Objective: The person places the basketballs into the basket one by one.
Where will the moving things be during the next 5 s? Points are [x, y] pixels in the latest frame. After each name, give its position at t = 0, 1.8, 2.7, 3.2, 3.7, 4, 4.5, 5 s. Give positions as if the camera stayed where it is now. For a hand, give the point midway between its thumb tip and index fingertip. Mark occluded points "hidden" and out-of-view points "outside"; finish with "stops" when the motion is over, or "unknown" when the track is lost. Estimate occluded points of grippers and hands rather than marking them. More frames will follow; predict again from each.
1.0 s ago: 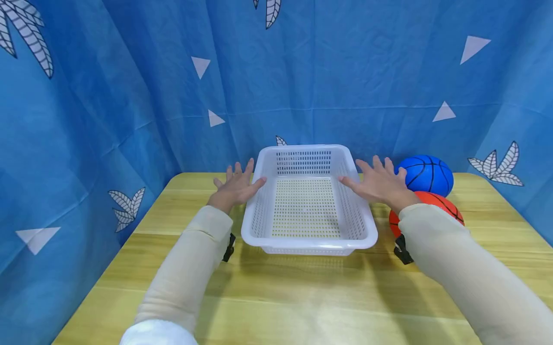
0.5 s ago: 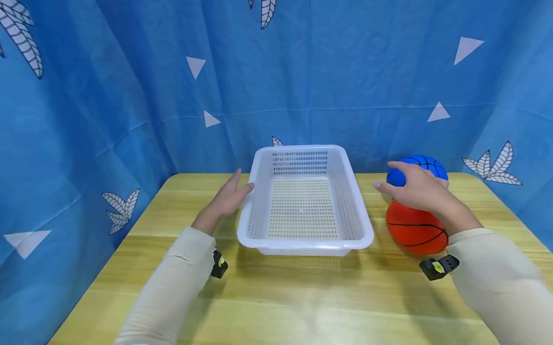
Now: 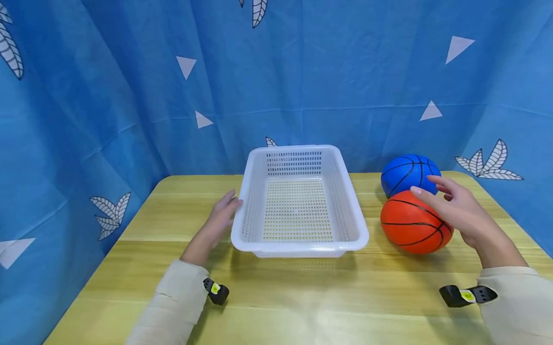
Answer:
orange-red basketball: [416, 222] [416, 222] [377, 188] [352, 189] [322, 209] [303, 216] [300, 214] [290, 210]
left hand: [240, 193] [251, 206] stops
right hand: [421, 182] [433, 203] [389, 168] [355, 168] [304, 197] [296, 206] [296, 203] [307, 191]

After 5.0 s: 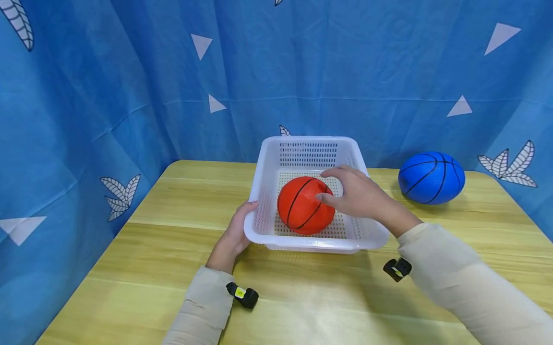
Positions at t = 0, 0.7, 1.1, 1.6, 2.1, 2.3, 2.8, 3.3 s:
blue basketball: [431, 178] [431, 178] [431, 178] [430, 177] [428, 176] [429, 175] [413, 149] hidden
right hand: [323, 185] [428, 150] [449, 164] [444, 167] [440, 166] [440, 164] [421, 138] unknown

